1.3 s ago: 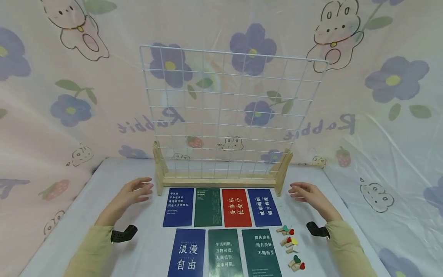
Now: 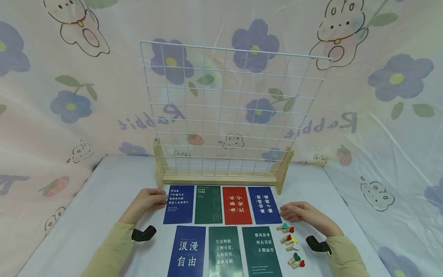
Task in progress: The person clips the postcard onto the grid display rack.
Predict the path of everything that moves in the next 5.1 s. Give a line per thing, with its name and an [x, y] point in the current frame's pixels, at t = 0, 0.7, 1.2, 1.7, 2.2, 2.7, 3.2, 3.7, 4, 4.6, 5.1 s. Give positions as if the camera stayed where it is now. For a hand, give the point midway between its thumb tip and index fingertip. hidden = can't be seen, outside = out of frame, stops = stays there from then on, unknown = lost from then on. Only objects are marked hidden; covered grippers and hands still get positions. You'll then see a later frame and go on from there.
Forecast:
wooden clip with green heart: [282, 227] [282, 227] [282, 227] [282, 227] [282, 227] [282, 227] [282, 226] [282, 227] [282, 226] [282, 222] [282, 217]
right hand: [287, 209] [287, 212] [286, 215] [286, 217] [285, 217] [286, 221] [285, 225] [286, 225] [286, 226] [287, 224] [288, 220]

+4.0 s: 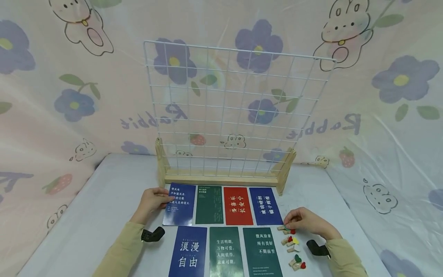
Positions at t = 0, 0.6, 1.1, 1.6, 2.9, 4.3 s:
blue postcard with small white text: [179, 204] [179, 202] [179, 199] [178, 197] [183, 183] [189, 173]
wooden clip with green heart: [283, 227] [283, 223] [283, 219] [279, 209] [269, 189] [244, 172]
left hand: [172, 197] [171, 195] [171, 192] [171, 190] [174, 175] [179, 166]
right hand: [288, 228] [289, 226] [289, 222] [285, 210] [273, 188] [249, 171]

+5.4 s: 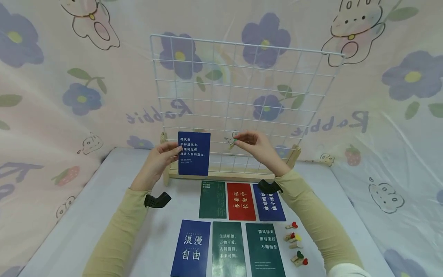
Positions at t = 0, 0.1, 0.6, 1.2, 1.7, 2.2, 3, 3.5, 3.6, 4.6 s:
blue postcard with small white text: [194, 153] [194, 150] [193, 137] [192, 129] [190, 117] [186, 105] [186, 95] [184, 90] stops
wooden clip with green heart: [232, 144] [231, 140] [223, 124] [219, 117] [216, 100] [211, 86] [201, 76] [197, 70] [196, 69] [192, 61]
left hand: [182, 147] [181, 144] [180, 130] [178, 122] [176, 109] [171, 97] [171, 86] [169, 81] stops
right hand: [236, 141] [234, 136] [227, 121] [224, 113] [221, 95] [216, 80] [206, 70] [202, 63] [201, 61] [197, 53]

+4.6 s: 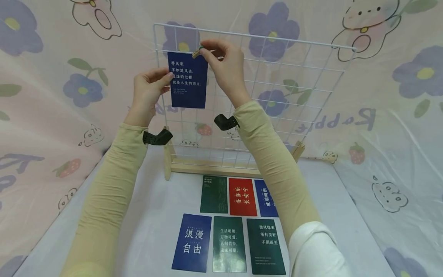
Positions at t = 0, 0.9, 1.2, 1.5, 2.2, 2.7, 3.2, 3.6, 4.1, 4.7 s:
wooden clip with green heart: [197, 53] [194, 50] [193, 49] [192, 49] [187, 49] [186, 49] [185, 49] [185, 47] stops
right hand: [202, 45] [200, 42] [199, 41] [196, 40] [190, 40] [188, 40] [187, 40] [187, 37] [188, 41] [190, 40]

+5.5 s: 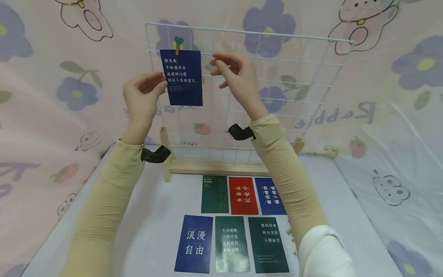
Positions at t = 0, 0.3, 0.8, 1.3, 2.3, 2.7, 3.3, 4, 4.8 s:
left hand: [165, 76] [178, 102] [183, 140] [194, 162] [204, 178] [204, 179] [205, 179] [206, 180] [208, 181]
right hand: [216, 57] [241, 86] [275, 131] [296, 158] [298, 207] stops

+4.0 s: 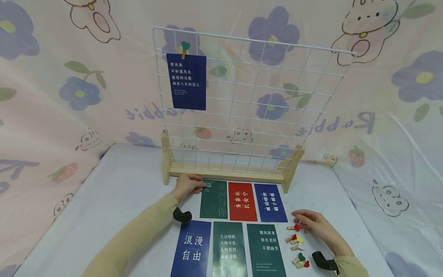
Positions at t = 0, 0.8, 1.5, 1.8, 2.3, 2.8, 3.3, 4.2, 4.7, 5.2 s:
dark green postcard with outlined characters: [214, 199] [215, 200] [216, 201] [216, 200] [214, 197] [212, 190] stops
left hand: [206, 183] [208, 184] [208, 185] [206, 184] [203, 181] [200, 174] stops
right hand: [297, 216] [296, 216] [297, 216] [297, 217] [299, 224] [298, 225] [298, 226] stops

